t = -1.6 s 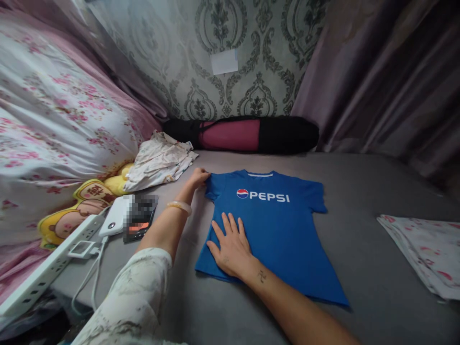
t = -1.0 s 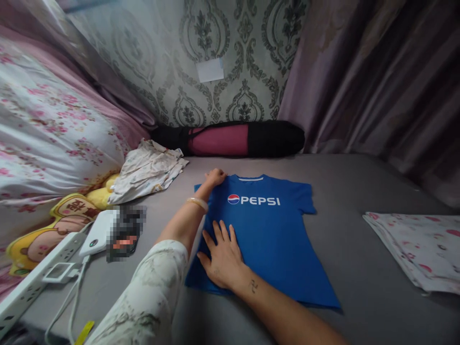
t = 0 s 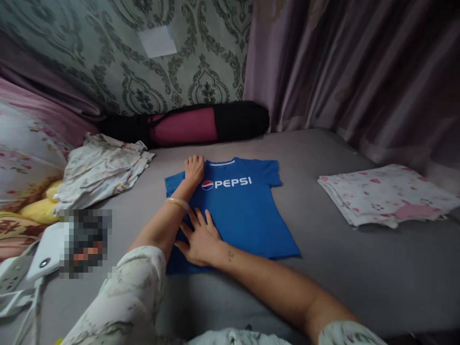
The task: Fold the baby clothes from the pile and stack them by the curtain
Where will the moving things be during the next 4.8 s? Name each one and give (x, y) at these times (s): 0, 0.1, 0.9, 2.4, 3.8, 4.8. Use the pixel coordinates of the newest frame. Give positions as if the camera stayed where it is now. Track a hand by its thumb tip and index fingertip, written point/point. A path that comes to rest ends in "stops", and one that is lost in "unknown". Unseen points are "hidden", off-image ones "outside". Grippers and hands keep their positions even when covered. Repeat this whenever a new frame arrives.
left hand: (204, 167)/(203, 161) (207, 176)/(206, 166) (175, 250)/(173, 239) (222, 213)/(221, 201) (219, 172)/(210, 164) (203, 248)/(204, 225)
right hand: (174, 243)/(180, 222) (176, 246)/(181, 224) (280, 242)/(275, 225) (242, 214)/(244, 197) (227, 169)/(235, 160) (254, 231)/(248, 208)

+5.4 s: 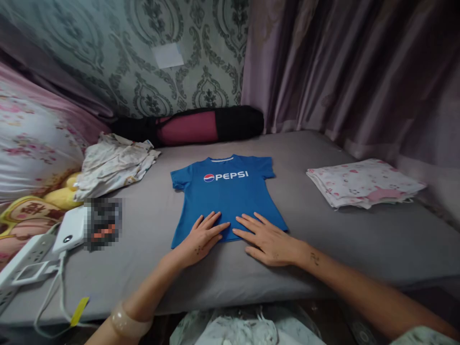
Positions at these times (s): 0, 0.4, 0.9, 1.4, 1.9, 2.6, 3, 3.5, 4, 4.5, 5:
left hand: (221, 236)/(230, 224) (238, 220)/(236, 226) (274, 172)/(273, 172) (272, 165)/(270, 164) (264, 155)/(263, 157) unknown
right hand: (248, 253)/(232, 232) (272, 204)/(267, 206) (271, 207)/(276, 215) (271, 212)/(271, 204) (273, 221)/(264, 205) (266, 227)/(252, 213) (263, 218)/(256, 221) (241, 176)/(241, 169) (236, 161)/(240, 157) (234, 166)/(237, 158) (235, 170)/(237, 163)

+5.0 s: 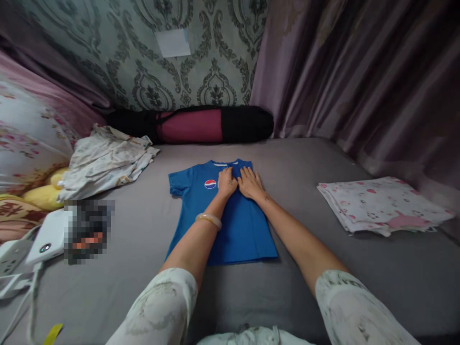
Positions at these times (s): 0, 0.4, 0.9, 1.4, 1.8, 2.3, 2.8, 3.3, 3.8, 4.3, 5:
left hand: (232, 178)/(234, 168) (231, 178)/(234, 168) (235, 176)/(235, 167) (234, 178)/(238, 167) (240, 180)/(246, 174) (243, 181)/(246, 172) (246, 181)/(249, 179) (238, 177)/(241, 177) (230, 177)/(235, 171) (222, 178)/(225, 172) (203, 235)/(206, 222)
right hand: (240, 178)/(242, 169) (244, 192)/(245, 180) (247, 234)/(244, 213) (250, 174)/(247, 169) (249, 171)/(247, 165) (249, 164)/(245, 167) (247, 169)/(247, 166) (248, 166)/(248, 166) (239, 168)/(244, 161) (238, 170)/(244, 164) (233, 174)/(239, 166)

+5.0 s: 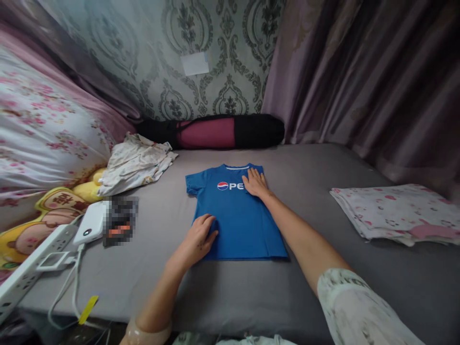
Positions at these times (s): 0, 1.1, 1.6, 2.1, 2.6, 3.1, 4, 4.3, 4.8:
left hand: (215, 231)/(219, 220) (194, 236)/(189, 243) (191, 234)/(188, 230) (190, 234)/(187, 230) (201, 235)/(200, 231) (218, 243)/(222, 237) (215, 256)/(225, 241) (216, 256)/(226, 244) (220, 253)/(227, 246)
right hand: (244, 177)/(250, 170) (248, 217)/(249, 213) (194, 182)/(193, 187) (191, 186)/(190, 183) (215, 166)/(213, 168) (231, 176)/(234, 171) (222, 165)/(222, 167) stops

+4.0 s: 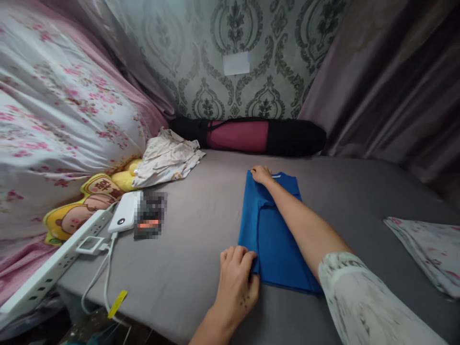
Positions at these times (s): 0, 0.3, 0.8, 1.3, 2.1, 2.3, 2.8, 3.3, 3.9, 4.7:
left hand: (247, 275)/(259, 260) (247, 275)/(259, 263) (252, 272)/(261, 266) (261, 266)/(266, 251) (261, 268)/(264, 250) (263, 271)/(265, 252) (249, 262)/(253, 249) (227, 253)/(227, 234) (229, 245)/(231, 229) (273, 257)/(263, 230)
right hand: (252, 171)/(251, 173) (248, 171)/(249, 173) (249, 169)/(248, 171) (239, 177)/(243, 170) (255, 182)/(257, 177) (242, 193)/(249, 183) (240, 200)/(247, 187) (233, 228)/(241, 210) (288, 239)/(288, 218) (292, 262)/(294, 235)

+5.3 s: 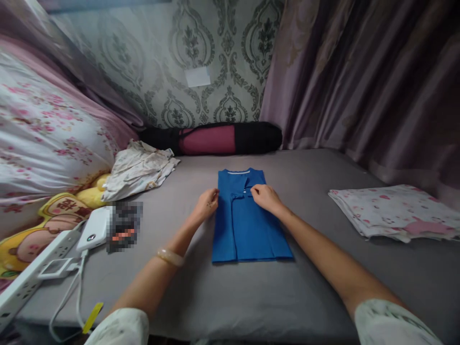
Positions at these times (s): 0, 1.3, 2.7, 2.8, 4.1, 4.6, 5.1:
left hand: (217, 195)/(221, 192) (219, 179)/(226, 174) (214, 195)/(216, 185) (214, 194)/(216, 185) (238, 189)/(231, 182) (239, 198)/(231, 187) (244, 223)/(235, 207)
right hand: (253, 190)/(250, 195) (231, 188)/(225, 189) (215, 183)/(220, 176) (216, 181)/(219, 174) (245, 186)/(251, 178) (249, 192)/(253, 182) (252, 203)/(255, 191)

